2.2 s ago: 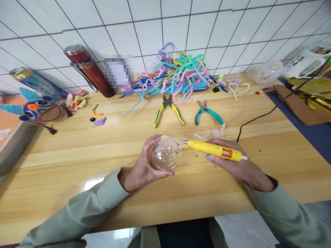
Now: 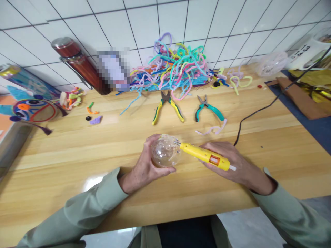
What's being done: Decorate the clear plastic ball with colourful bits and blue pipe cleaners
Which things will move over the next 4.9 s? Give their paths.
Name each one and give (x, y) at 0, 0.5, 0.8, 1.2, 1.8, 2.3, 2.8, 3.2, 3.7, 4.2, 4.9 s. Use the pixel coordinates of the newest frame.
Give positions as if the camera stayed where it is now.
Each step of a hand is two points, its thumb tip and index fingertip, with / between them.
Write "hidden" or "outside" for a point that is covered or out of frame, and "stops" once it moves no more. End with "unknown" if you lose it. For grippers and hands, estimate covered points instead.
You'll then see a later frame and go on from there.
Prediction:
yellow hot glue gun: (205, 156) (206, 155) (205, 156) (205, 155) (206, 154) (209, 157) (210, 153) (249, 121) (253, 123) stops
left hand: (174, 172)/(160, 136) (175, 172)/(160, 136) (174, 173)/(160, 136) (175, 173)/(161, 137) (175, 172)/(161, 136) (175, 172)/(161, 135) (175, 172)/(161, 136) (176, 171)/(162, 139) (174, 168)/(167, 149) (173, 167)/(170, 151) (173, 166)/(168, 148)
right hand: (203, 158)/(198, 155) (205, 157)/(201, 154) (205, 156)/(202, 155) (205, 157)/(201, 154) (205, 156)/(202, 153) (206, 157)/(201, 154) (211, 154)/(205, 151) (257, 128)/(254, 119) (185, 146)/(185, 141) (181, 151)/(183, 146) (182, 149)/(183, 147)

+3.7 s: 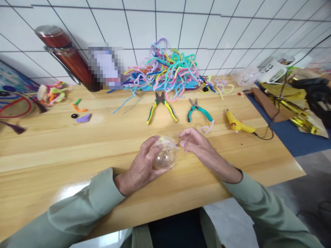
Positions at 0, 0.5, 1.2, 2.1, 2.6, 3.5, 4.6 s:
right hand: (179, 144)/(179, 140) (176, 149)/(177, 144) (176, 146)/(177, 145) (180, 151)/(176, 149) stops

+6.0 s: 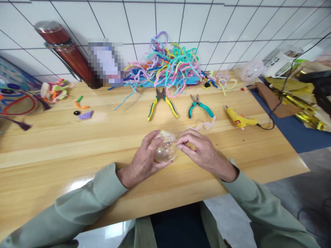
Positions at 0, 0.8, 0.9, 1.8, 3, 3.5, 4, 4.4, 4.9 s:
clear plastic ball: (165, 147) (164, 146) (165, 146) (166, 147) (159, 149) (159, 147) (163, 147) (159, 140) (163, 138)
left hand: (170, 160)/(164, 138) (171, 160)/(162, 136) (171, 160)/(163, 136) (171, 159)/(167, 141) (166, 174)/(147, 134) (167, 173)/(148, 132) (169, 168)/(161, 135) (161, 161)/(152, 129) (153, 142)/(158, 124)
right hand: (178, 144)/(179, 147) (179, 145)/(177, 148) (179, 144)/(177, 146) (176, 146)/(173, 150) (182, 157)/(184, 128) (161, 161)/(164, 126) (165, 160)/(162, 129) (185, 131)/(181, 132) (171, 144)/(168, 122)

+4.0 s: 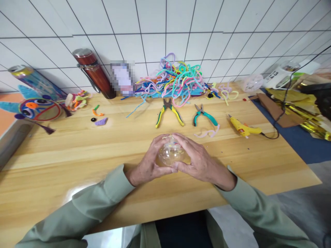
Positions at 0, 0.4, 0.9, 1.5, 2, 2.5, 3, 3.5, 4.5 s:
clear plastic ball: (171, 152) (168, 145) (171, 144) (166, 144) (164, 145) (166, 146) (160, 140) stops
yellow hot glue gun: (241, 127) (241, 127) (241, 127) (241, 127) (241, 127) (240, 129) (230, 135) (195, 153) (193, 154)
left hand: (177, 173)/(170, 140) (170, 165)/(161, 135) (162, 147)/(167, 131) (170, 153)/(162, 132) (167, 154)/(159, 132) (170, 154)/(162, 133) (169, 148)/(155, 129) (169, 147)/(153, 130) (170, 150)/(155, 131)
right hand: (172, 165)/(171, 135) (191, 138)/(188, 139) (179, 149)/(175, 130) (179, 146)/(177, 139) (195, 140)/(188, 134) (246, 133)/(240, 128) (216, 138)/(218, 139) (190, 155)/(190, 154) (191, 155)/(190, 155)

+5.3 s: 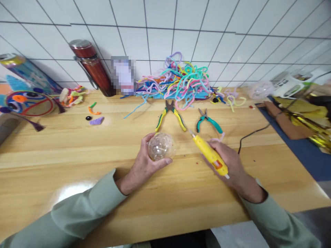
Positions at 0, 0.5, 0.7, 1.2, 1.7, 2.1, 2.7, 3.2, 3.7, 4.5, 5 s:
clear plastic ball: (161, 147) (164, 150) (164, 150) (166, 152) (166, 152) (166, 151) (166, 151) (166, 151) (166, 151) (168, 158) (171, 162)
yellow hot glue gun: (210, 154) (244, 138) stops
left hand: (170, 159)/(154, 136) (173, 165)/(158, 136) (174, 167)/(160, 137) (175, 169)/(161, 138) (175, 168)/(161, 138) (175, 168)/(160, 137) (174, 168)/(161, 138) (175, 168)/(160, 138) (174, 169)/(160, 138) (174, 183)/(164, 140) (175, 187)/(171, 147)
right hand: (207, 155)/(204, 147) (247, 140)/(246, 134) (212, 152)/(210, 150) (181, 156)/(179, 161) (181, 156)/(177, 160) (186, 157)/(183, 162) (182, 156)/(179, 159) (182, 158)/(183, 164) (193, 153)/(192, 157) (197, 150)/(191, 149) (188, 154)/(185, 158)

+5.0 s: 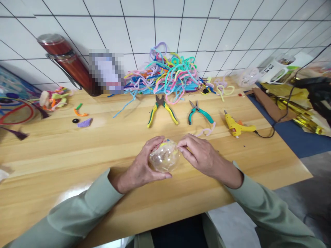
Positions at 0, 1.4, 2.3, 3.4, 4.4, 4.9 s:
clear plastic ball: (164, 156) (165, 156) (164, 155) (162, 153) (159, 148) (159, 148)
yellow hot glue gun: (235, 126) (235, 126) (235, 126) (229, 122) (222, 119) (203, 135)
left hand: (171, 179)/(162, 141) (171, 176)/(164, 139) (170, 174)/(163, 139) (168, 169)/(160, 137) (166, 163)/(155, 133) (166, 163)/(155, 133)
right hand: (180, 147)/(178, 151) (179, 145)/(178, 148) (179, 144)/(176, 148) (228, 129)/(218, 122) (216, 128)/(213, 128) (195, 142)/(195, 143)

